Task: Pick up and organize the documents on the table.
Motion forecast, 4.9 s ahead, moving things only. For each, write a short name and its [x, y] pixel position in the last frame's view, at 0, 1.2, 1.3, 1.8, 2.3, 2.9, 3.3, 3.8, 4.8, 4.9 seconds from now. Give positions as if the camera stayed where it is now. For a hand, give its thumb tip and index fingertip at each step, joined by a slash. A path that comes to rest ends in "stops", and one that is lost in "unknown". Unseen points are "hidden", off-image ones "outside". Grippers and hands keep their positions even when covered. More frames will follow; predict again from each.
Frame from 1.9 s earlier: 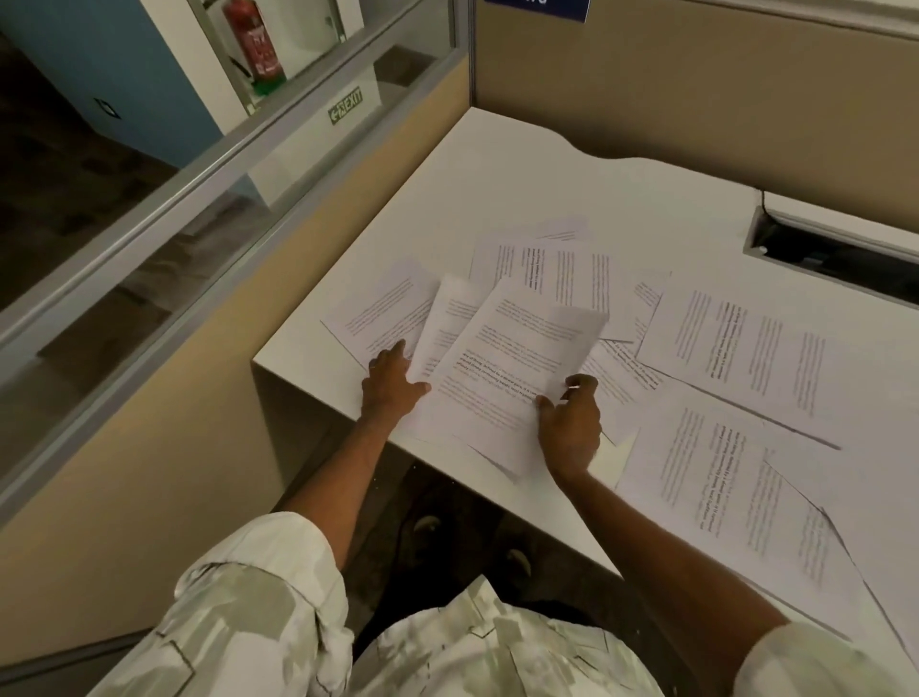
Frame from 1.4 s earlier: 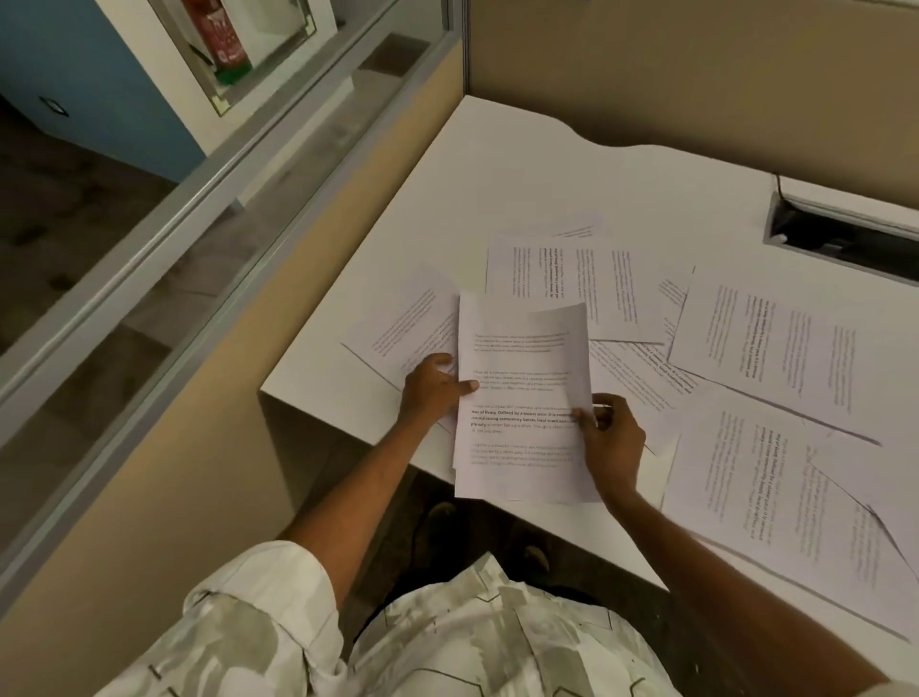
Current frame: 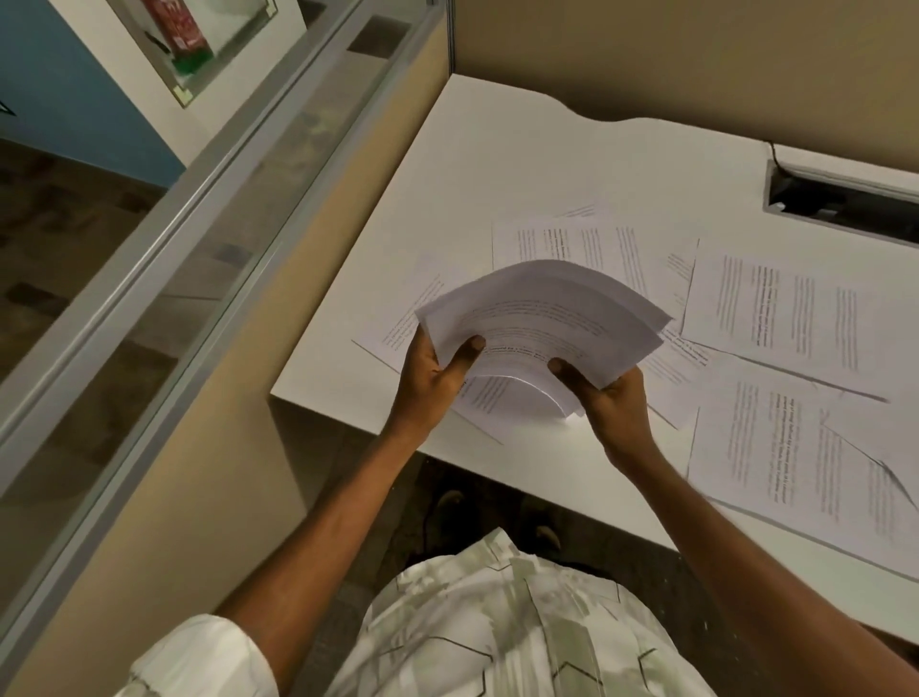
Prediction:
printed sheets stack: [534, 328] [423, 365] [425, 359] [389, 345] [388, 350] [390, 353] stops
printed sheet: [402, 323] [519, 371] [526, 370] [541, 425] [587, 293] [560, 292] [573, 282] [581, 250] stops
left hand: [476, 337]/[457, 303] [385, 359]/[386, 348] [391, 348]/[392, 339] [360, 335]/[364, 324] [357, 344]/[357, 333] [357, 349]/[357, 336] stops
right hand: [556, 362]/[569, 322] [534, 394]/[575, 350] [540, 394]/[588, 351] [630, 397]/[630, 393] [678, 300]/[683, 298] [621, 279]/[661, 278] [641, 269]/[651, 273] [623, 275]/[670, 257] [627, 274]/[673, 249] [632, 275]/[679, 246]

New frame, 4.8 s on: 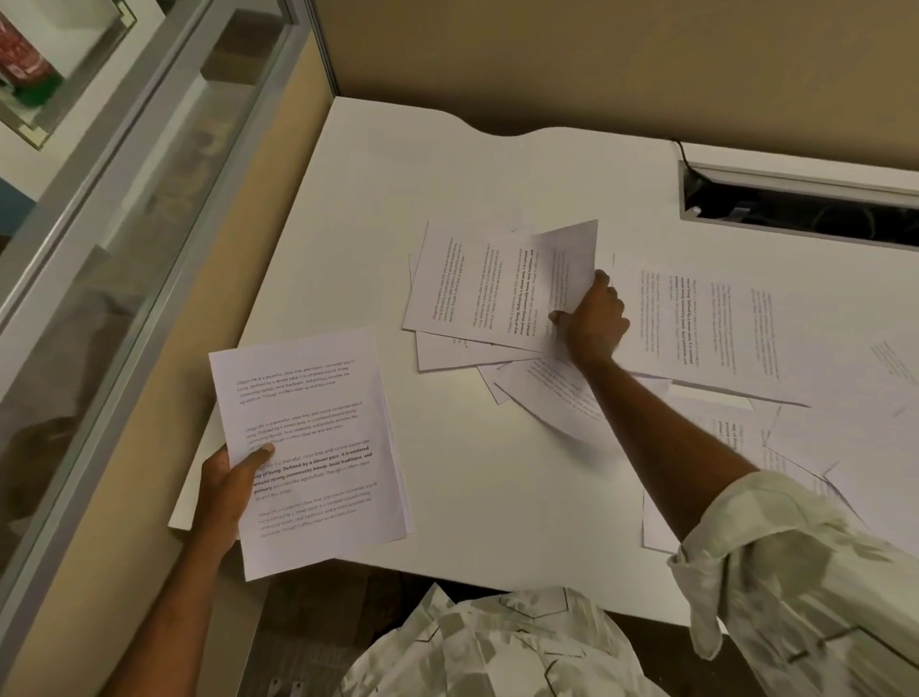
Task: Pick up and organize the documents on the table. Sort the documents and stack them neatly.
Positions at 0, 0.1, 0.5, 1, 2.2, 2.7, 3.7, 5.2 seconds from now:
printed sheets stack: [309, 450] [311, 452] [311, 451] [308, 452] [303, 465] [302, 466] [305, 466] [393, 420]
printed sheet: [500, 287] [504, 289] [519, 289] [540, 356] [473, 436] [471, 434] [459, 423] hidden
printed sheet: [459, 352] [459, 352] [457, 352] [490, 457] hidden hidden hidden hidden
left hand: [270, 451]/[266, 442] [268, 451]/[265, 442] [270, 451]/[266, 442] [269, 450]/[265, 442] [253, 470]/[252, 454] [253, 472]/[254, 459] [253, 473]/[252, 462] [352, 456]/[328, 415]
right hand: [554, 313]/[596, 280] [559, 313]/[602, 277] [583, 317]/[597, 292] [604, 356]/[602, 333] [508, 457]/[560, 408] [510, 439]/[536, 420] [473, 380]/[493, 357] [436, 448]/[446, 406]

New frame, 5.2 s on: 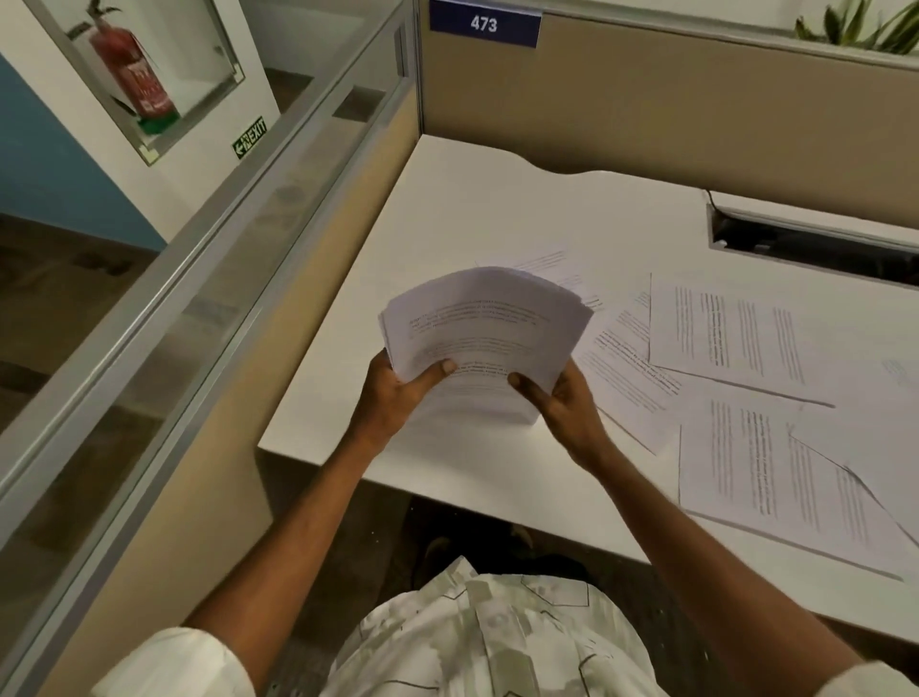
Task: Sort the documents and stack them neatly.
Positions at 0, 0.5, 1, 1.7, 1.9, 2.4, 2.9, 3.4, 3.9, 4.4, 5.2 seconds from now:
printed sheets stack: [484, 342] [502, 365] [786, 408] [880, 421] [871, 401] [839, 387] [821, 387] [809, 386] [751, 367] [689, 324] [660, 341]
printed sheet: [550, 269] [550, 269] [550, 269] [550, 269] [550, 269] [550, 269] [550, 269] [548, 310] [543, 242] hidden hidden
printed sheet: [629, 366] [629, 366] [629, 366] [638, 367] [641, 368] [564, 340] [571, 317] [576, 307] [586, 233] hidden hidden
left hand: [452, 363]/[436, 330] [469, 386]/[465, 361] [574, 367]/[573, 360] [608, 362]/[588, 330] [600, 360]/[589, 352] [517, 387]/[505, 369] [542, 351]/[488, 322] [537, 336]/[526, 325] [528, 286]/[524, 252] [626, 323]/[620, 313] [638, 357]/[610, 313]
right hand: [515, 372]/[523, 342] [531, 400]/[532, 378] [788, 444]/[799, 436] [899, 444]/[902, 437] [888, 427]/[886, 420] [864, 416]/[869, 410] [839, 414]/[854, 405] [825, 413]/[835, 407] [778, 388]/[776, 380] [737, 361]/[717, 349] [690, 378]/[689, 350]

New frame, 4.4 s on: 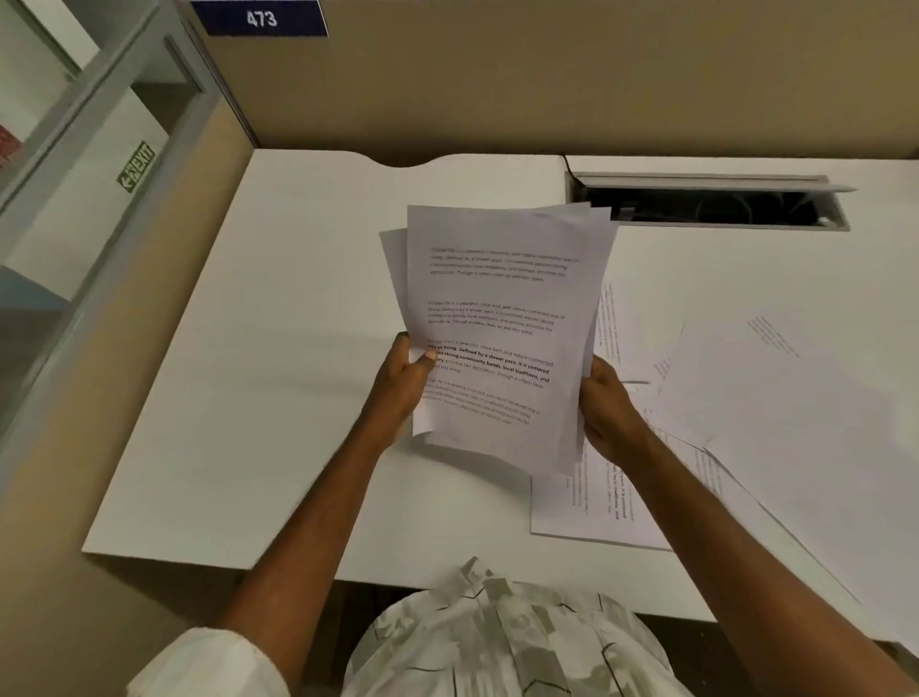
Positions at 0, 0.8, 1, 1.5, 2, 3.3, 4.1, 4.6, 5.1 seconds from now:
printed sheets stack: [503, 338] [448, 375] [450, 389] [455, 392] [392, 394] [353, 417] [353, 417] [342, 416] [346, 412]
printed sheet: [617, 323] [617, 323] [617, 323] [617, 323] [617, 323] [617, 323] [536, 237] [546, 285] [572, 327]
printed sheet: [610, 492] [610, 492] [610, 492] [610, 492] [610, 492] [543, 398] stops
left hand: [433, 351]/[433, 337] [412, 406]/[384, 357] [407, 407]/[390, 373] [423, 418]/[412, 386] [368, 416]/[357, 394] [333, 436]/[322, 415] stops
right hand: [554, 371]/[540, 357] [489, 409]/[492, 374] [490, 410]/[498, 374] [498, 422]/[498, 392] [536, 455]/[557, 423] [451, 411]/[474, 384] [599, 276]/[638, 277] [621, 329]/[640, 327] [668, 336]/[662, 326]

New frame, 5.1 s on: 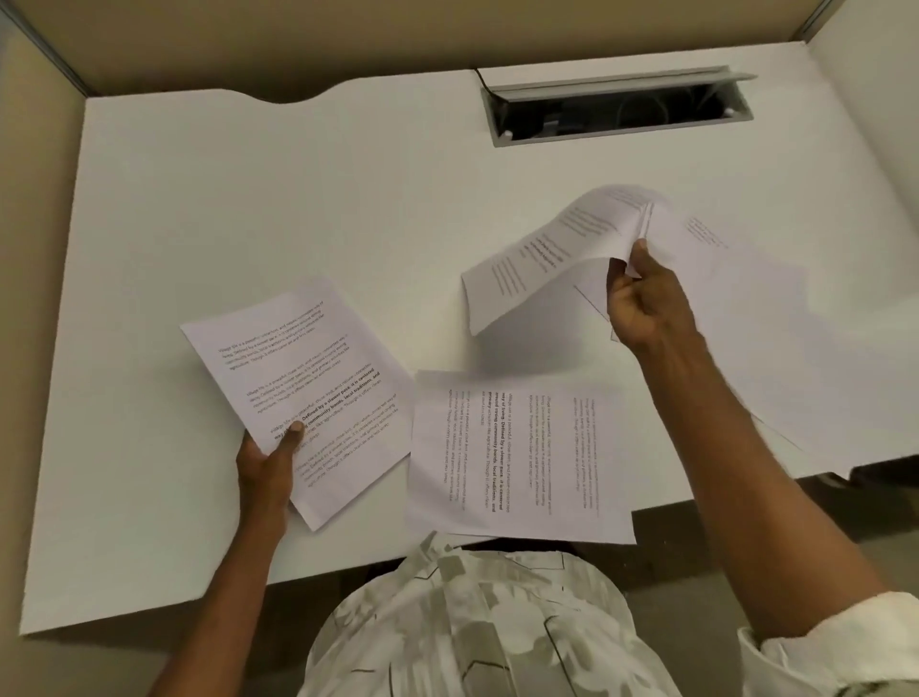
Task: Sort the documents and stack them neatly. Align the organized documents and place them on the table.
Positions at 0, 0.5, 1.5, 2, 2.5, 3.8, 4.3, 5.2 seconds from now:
printed sheets stack: [304, 398] [297, 396] [309, 398] [318, 402] [377, 381] [476, 334] [492, 347] [443, 367]
printed sheet: [560, 251] [524, 434] [533, 370] [564, 336] [567, 264] hidden hidden hidden
printed sheet: [520, 456] [516, 523] [482, 464] [493, 405] [551, 430] hidden hidden hidden
left hand: [297, 423]/[277, 402] [298, 423]/[276, 399] [299, 423]/[280, 400] [302, 423]/[283, 398] [347, 399]/[338, 375] [444, 339]/[418, 297] [464, 370]/[452, 336] [433, 392]/[420, 371]
right hand: [630, 247]/[622, 238] [614, 479]/[641, 478] [582, 377]/[612, 372] [597, 353]/[609, 321] [581, 263]/[565, 238] [512, 339]/[520, 283] [531, 359]/[525, 338] [814, 407]/[896, 444]

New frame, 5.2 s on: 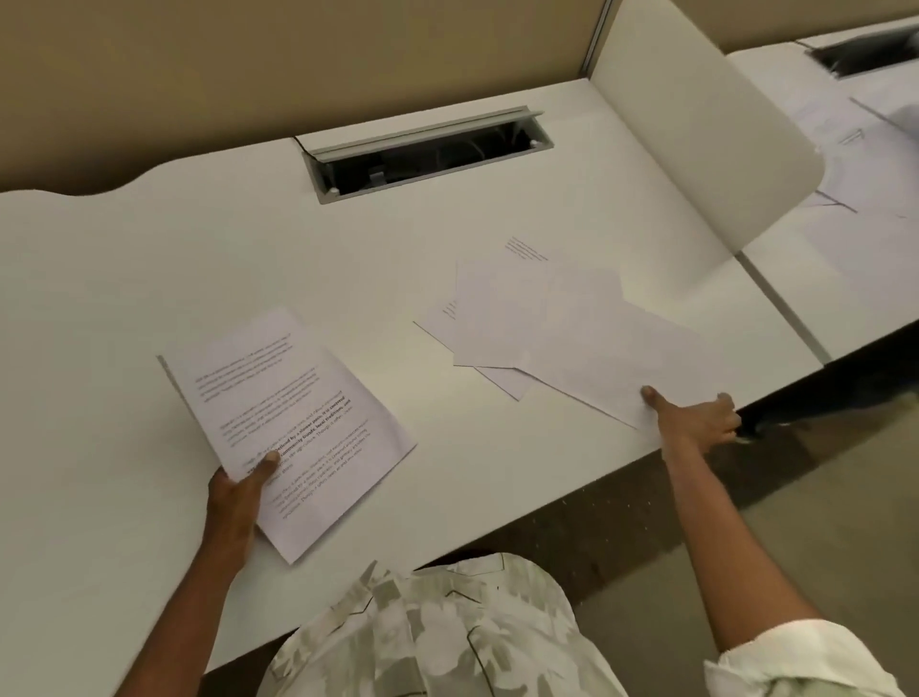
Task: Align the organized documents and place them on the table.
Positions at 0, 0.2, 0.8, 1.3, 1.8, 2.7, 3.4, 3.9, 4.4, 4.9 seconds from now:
printed sheets stack: [287, 428] [286, 430] [286, 428] [279, 430] [285, 428] [267, 375] [289, 362] [327, 342] [355, 430] [348, 414]
sheet with blank back: [625, 356] [652, 353] [560, 333] [531, 335] [547, 327] [441, 311] [324, 341] [334, 313] [331, 232] [353, 404]
sheet with blank back: [503, 309] [503, 309] [503, 309] [503, 309] [530, 319] [423, 332] [310, 347] [340, 317] [331, 234] hidden
left hand: [278, 457]/[264, 438] [278, 458]/[268, 438] [279, 457]/[265, 432] [277, 457]/[255, 430] [279, 455]/[263, 435] [258, 412]/[247, 398] [243, 379]/[257, 352] [253, 354]/[276, 343] [321, 441]/[301, 426] [297, 411]/[293, 407]
right hand: [642, 388]/[715, 405] [667, 416]/[718, 439] [640, 385]/[668, 386] [595, 332]/[637, 329] [609, 328]/[631, 329] [429, 206]/[426, 206] [219, 247]/[238, 245] [245, 205]/[273, 212] [375, 139]/[389, 153] [429, 405]/[432, 391]

